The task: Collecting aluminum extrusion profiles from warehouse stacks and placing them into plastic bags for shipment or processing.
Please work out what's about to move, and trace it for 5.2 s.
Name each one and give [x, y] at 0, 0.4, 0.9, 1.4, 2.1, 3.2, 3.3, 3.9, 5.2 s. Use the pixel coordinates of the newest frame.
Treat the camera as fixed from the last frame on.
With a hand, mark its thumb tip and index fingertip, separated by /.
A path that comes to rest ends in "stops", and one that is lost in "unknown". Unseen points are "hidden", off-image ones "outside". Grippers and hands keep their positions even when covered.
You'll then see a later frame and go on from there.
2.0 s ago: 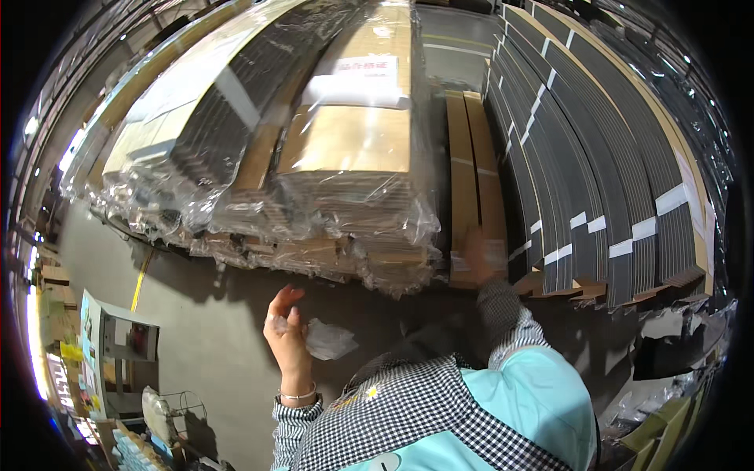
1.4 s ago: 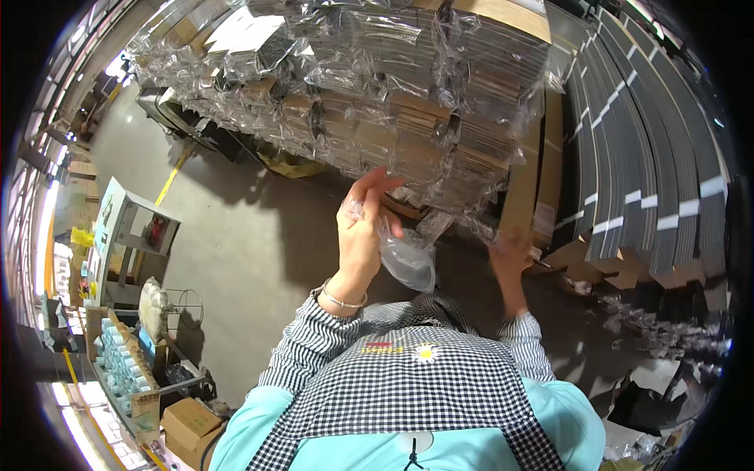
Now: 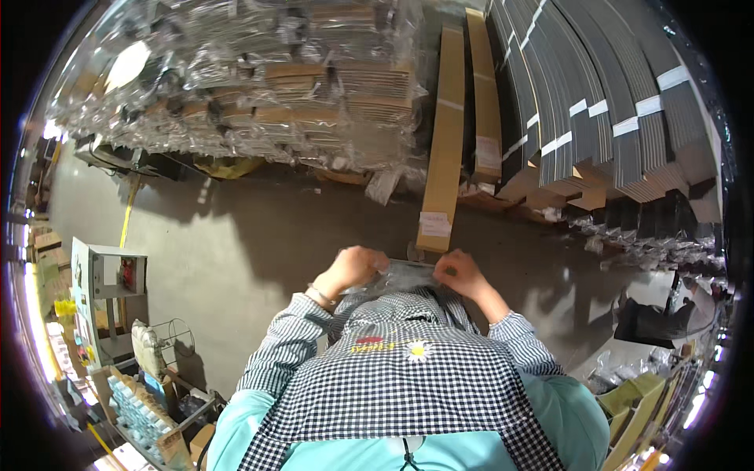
long narrow bundle of profiles with brown cover: [445, 132] [445, 132] [445, 132] [445, 132] [449, 115] [459, 214] [455, 218] [478, 208] outside
bunch of clear plastic bags: [398, 278] [361, 253] [385, 239] [385, 215] [376, 226] [354, 265] [352, 265] outside [186, 144]
clear plastic sleeve bag: hidden [412, 266] [425, 248] [437, 224] [431, 241] hidden hidden outside outside
left hand: [378, 267]/[386, 263] [405, 260]/[401, 259] [413, 231]/[411, 230] [423, 200]/[423, 198] [416, 216]/[415, 211] [400, 241]/[398, 211] [397, 244]/[394, 215] unknown
right hand: [439, 274]/[441, 272] [448, 265]/[446, 262] [455, 233]/[453, 232] [461, 212]/[461, 208] [450, 213]/[447, 216] [457, 223]/[456, 213] [454, 224]/[453, 214] [399, 277]/[401, 253] outside

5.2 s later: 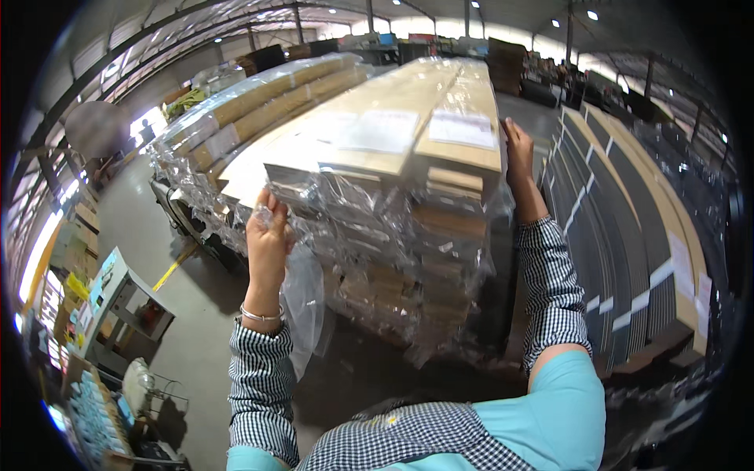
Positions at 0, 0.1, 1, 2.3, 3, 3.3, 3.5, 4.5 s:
bunch of clear plastic bags: [300, 294] [304, 306] [319, 448] [359, 460] [370, 460] [377, 461] [377, 460] [378, 443]
left hand: [279, 210]/[267, 184] [279, 218]/[262, 191] [288, 413]/[289, 402] [344, 433]/[347, 424] [355, 443]/[356, 433] [357, 443]/[359, 434] [358, 442]/[362, 433] [358, 423]/[362, 417]
right hand: [506, 118]/[496, 124] [523, 137]/[511, 130] [432, 300]/[458, 282] [418, 347]/[438, 332] [388, 355]/[404, 337] [407, 347]/[423, 335] [404, 351]/[416, 340] [427, 346]/[429, 335]

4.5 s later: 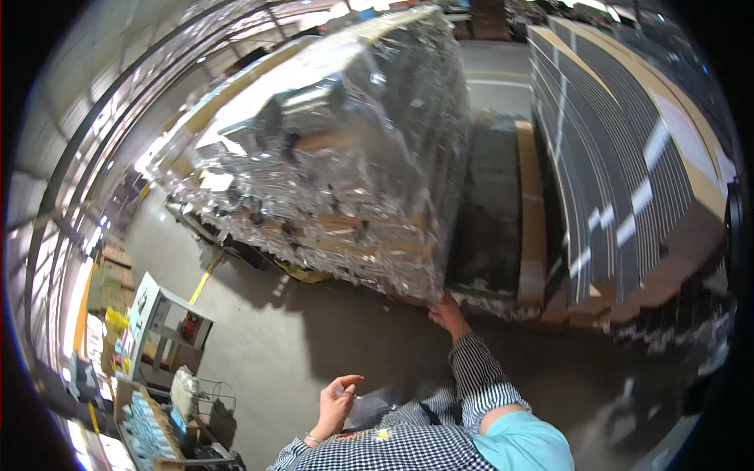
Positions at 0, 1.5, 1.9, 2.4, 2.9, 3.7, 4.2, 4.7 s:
bunch of clear plastic bags: [377, 406] [365, 390] [360, 405] [355, 416] [378, 424] [453, 396] [433, 350] [433, 350]
clear plastic sleeve bag: hidden hidden hidden hidden hidden hidden [482, 379] [487, 361]
left hand: [354, 386]/[359, 378] [354, 371]/[358, 356] [360, 383]/[356, 366] [337, 398]/[337, 395] [371, 400]/[381, 404] [444, 394]/[451, 392] [469, 368]/[471, 370] [479, 344]/[476, 342]
right hand: [439, 299]/[441, 287] [382, 400]/[381, 382] [386, 401]/[388, 404] [381, 401]/[377, 400] [407, 421]/[409, 429] [491, 406]/[491, 399] [515, 377]/[513, 376] [512, 360]/[512, 357]

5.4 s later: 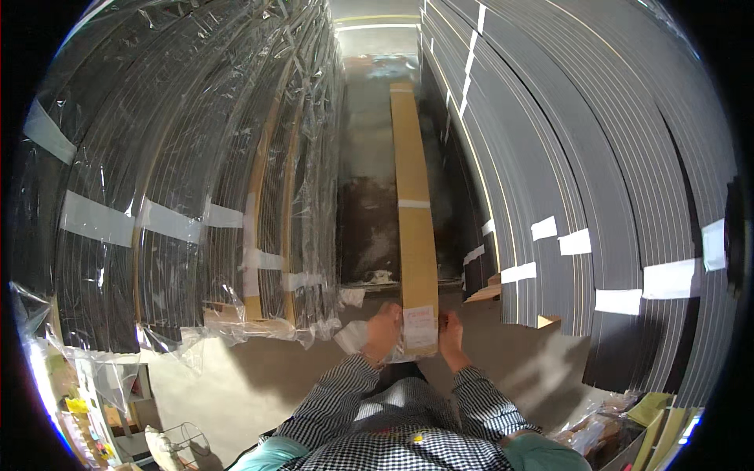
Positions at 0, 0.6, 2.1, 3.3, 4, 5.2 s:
long narrow bundle of profiles with brown cover: [413, 218] [409, 226] [501, 448] outside outside outside
bunch of clear plastic bags: [356, 337] [353, 337] [355, 468] outside outside outside
clear plastic sleeve bag: [418, 337] [418, 349] hidden outside outside [160, 467]
left hand: [396, 316]/[395, 315] [398, 326]/[397, 323] [402, 445]/[400, 433] outside outside outside
right hand: [443, 318]/[442, 314] [441, 315]/[438, 324] [463, 420]/[459, 394] outside outside outside

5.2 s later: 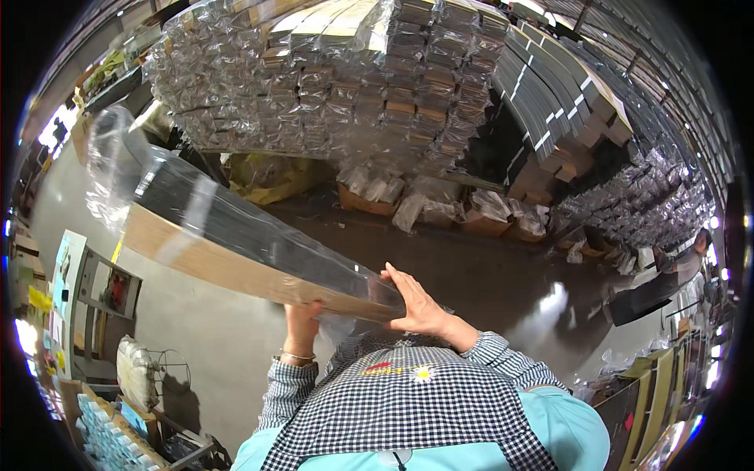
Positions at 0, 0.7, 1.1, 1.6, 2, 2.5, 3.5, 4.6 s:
long narrow bundle of profiles with brown cover: [253, 253] [211, 192] [196, 216] [196, 230] [208, 195] [189, 204] [436, 49] [482, 3]
bunch of clear plastic bags: [333, 330] [313, 312] [313, 321] [322, 331] [329, 317] [337, 295] [357, 243] [350, 236]
clear plastic sleeve bag: [247, 247] [212, 197] [198, 220] [200, 233] [210, 199] [193, 209] [428, 79] [483, 5]
left hand: [324, 306]/[316, 289] [261, 291]/[265, 244] [264, 300]/[258, 246] [269, 307]/[265, 259] [274, 283]/[261, 263] [360, 308]/[352, 284] [331, 173]/[308, 145] [312, 204]/[310, 199]
right hand: [390, 324]/[390, 264] [386, 319]/[394, 284] [382, 321]/[388, 285] [386, 323]/[392, 288] [393, 313]/[402, 280] [370, 312]/[379, 264] [449, 150]/[475, 105] outside

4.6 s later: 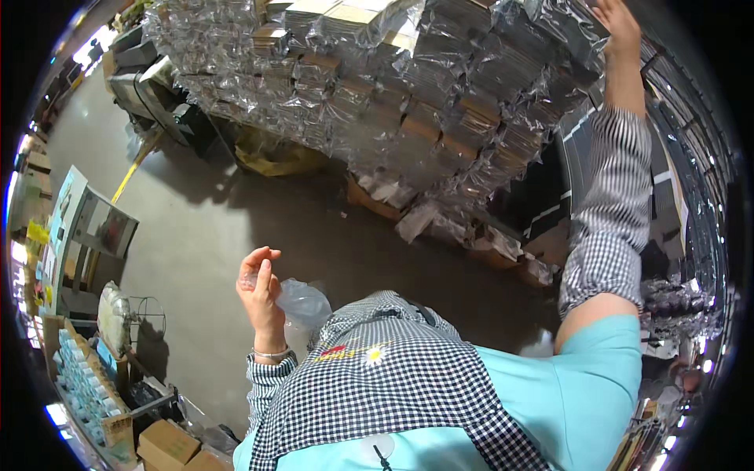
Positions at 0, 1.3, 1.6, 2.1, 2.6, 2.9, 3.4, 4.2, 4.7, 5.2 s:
wide bundle of profiles with brown cover and label: [658, 159] [658, 159] [658, 159] [666, 174] [667, 241] stops
bunch of clear plastic bags: [302, 306] [439, 384] [488, 368] [537, 349] [597, 352] [616, 359] [629, 346] [628, 357] [624, 348] [637, 372]
left hand: [265, 259]/[266, 250] [450, 333]/[463, 318] [499, 312]/[505, 302] [536, 303]/[541, 287] [626, 315]/[629, 300] [634, 338]/[636, 332] [643, 306]/[642, 308] [642, 311]/[632, 321] [639, 302]/[623, 320] [653, 338]/[637, 338]
right hand: outside [452, 381]/[457, 373] [635, 303]/[650, 294] [659, 191]/[666, 188] [608, 346]/[615, 342] [632, 344]/[640, 339] [658, 335]/[648, 334] [654, 351]/[641, 354] [647, 340]/[640, 328] [659, 364]/[648, 363]

